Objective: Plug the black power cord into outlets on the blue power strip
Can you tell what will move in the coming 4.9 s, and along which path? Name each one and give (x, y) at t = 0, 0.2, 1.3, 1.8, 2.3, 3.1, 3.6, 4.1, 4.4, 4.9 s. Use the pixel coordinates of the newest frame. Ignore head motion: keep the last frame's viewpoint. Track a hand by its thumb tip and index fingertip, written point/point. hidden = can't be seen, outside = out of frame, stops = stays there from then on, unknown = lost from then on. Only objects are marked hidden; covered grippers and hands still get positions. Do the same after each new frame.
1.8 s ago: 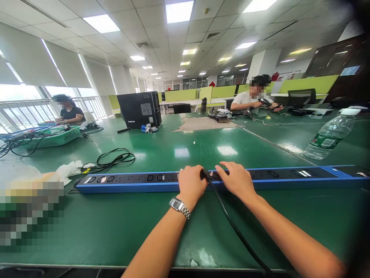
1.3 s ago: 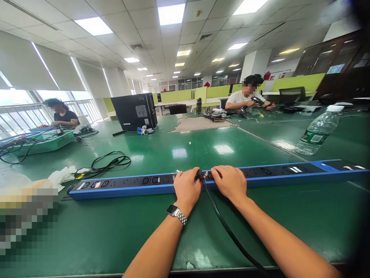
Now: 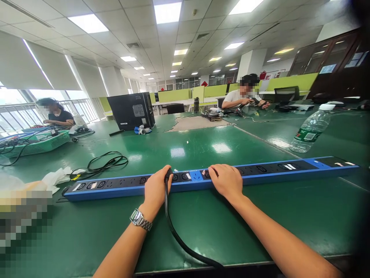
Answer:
black power cord: (175, 233) (174, 233) (166, 238) (161, 239) (165, 235) (161, 236) (168, 238) (169, 236) (195, 226) (218, 224)
left hand: (171, 175)/(172, 169) (170, 174)/(171, 169) (161, 178)/(162, 172) (159, 179)/(158, 173) (158, 178)/(158, 173) (163, 177)/(161, 172) (166, 180)/(165, 172) (165, 176)/(163, 170) (192, 173)/(191, 166) (199, 177)/(201, 169)

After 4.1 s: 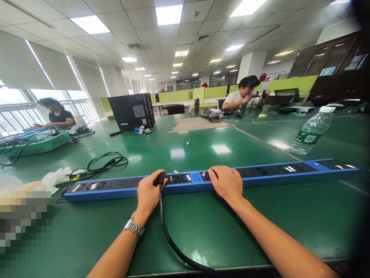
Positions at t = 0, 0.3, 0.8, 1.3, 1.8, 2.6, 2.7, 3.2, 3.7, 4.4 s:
black power cord: (168, 238) (194, 228) (218, 226) (216, 225) (221, 223) (249, 216) (249, 215) (249, 214) (264, 216) (271, 219)
left hand: (164, 177)/(162, 171) (192, 174)/(191, 168) (199, 178)/(201, 170) (198, 177)/(199, 170) (211, 172)/(209, 166) (225, 173)/(222, 165) (224, 173)/(221, 166) (227, 174)/(224, 168) (220, 182)/(211, 162) (192, 189)/(192, 178)
right hand: (211, 169)/(210, 171) (211, 169)/(210, 171) (211, 170)/(210, 172) (211, 170)/(210, 171) (223, 170)/(231, 166) (231, 170)/(229, 167) (230, 170)/(228, 168) (231, 166)/(228, 168) (225, 168)/(227, 172) (228, 170)/(225, 169)

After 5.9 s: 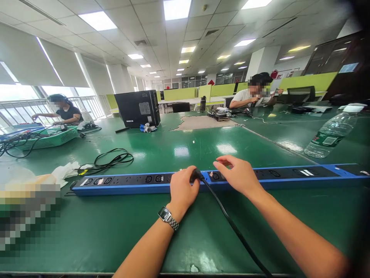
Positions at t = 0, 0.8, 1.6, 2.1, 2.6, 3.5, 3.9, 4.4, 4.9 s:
black power cord: (228, 218) (228, 219) (222, 224) (214, 228) (229, 222) (225, 224) (182, 231) (186, 234) (196, 231)
left hand: (195, 179)/(196, 169) (196, 177)/(194, 173) (200, 176)/(201, 168) (200, 177)/(199, 169) (206, 175)/(207, 168) (204, 173)/(205, 167) (177, 176)/(176, 171) (178, 178)/(179, 171) (185, 177)/(185, 170)
right hand: (215, 163)/(215, 163) (223, 169)/(222, 171) stops

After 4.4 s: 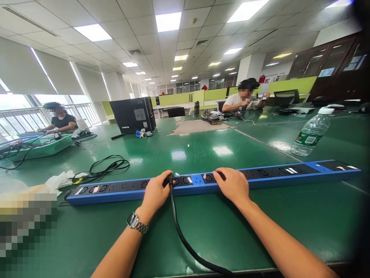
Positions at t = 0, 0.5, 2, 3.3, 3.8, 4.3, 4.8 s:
black power cord: (181, 236) (191, 233) (184, 233) (183, 233) (187, 235) (186, 234) (181, 235)

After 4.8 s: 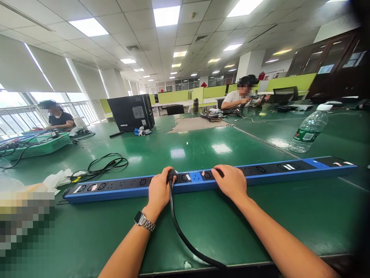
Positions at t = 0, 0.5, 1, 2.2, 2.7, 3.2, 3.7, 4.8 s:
black power cord: (179, 232) (178, 233) (178, 233) (171, 230) (169, 235) (185, 232) (206, 224) (221, 217)
left hand: (173, 176)/(172, 170) (174, 176)/(173, 170) (173, 175)/(170, 169) (160, 172)/(159, 168) (165, 178)/(165, 172) (179, 175)/(178, 169) (194, 171)/(193, 165) (197, 176)/(192, 162)
right hand: (214, 169)/(214, 170) (215, 169)/(214, 170) (215, 169)/(214, 170) (214, 168)/(213, 170) (213, 168)/(213, 169) (213, 168)/(213, 168) (213, 167)/(213, 168) (195, 160)/(197, 165)

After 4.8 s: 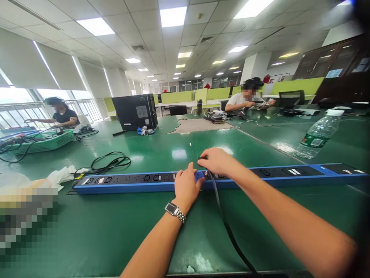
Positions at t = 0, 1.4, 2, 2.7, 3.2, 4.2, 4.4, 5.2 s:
black power cord: (225, 221) (273, 223) (270, 217) (233, 217) (227, 218) (220, 220) (217, 221) (181, 228)
left hand: (200, 178)/(195, 164) (202, 179)/(203, 176) (205, 182)/(203, 176) (199, 183)/(197, 183) (196, 181)/(196, 182) (201, 176)/(202, 169) (201, 173)/(202, 167) (176, 175)/(177, 168)
right hand: (199, 161)/(201, 166) (227, 172)/(228, 175) (231, 162)/(230, 165) (202, 171)/(202, 174) (199, 171)/(200, 178) (209, 171)/(215, 167) stops

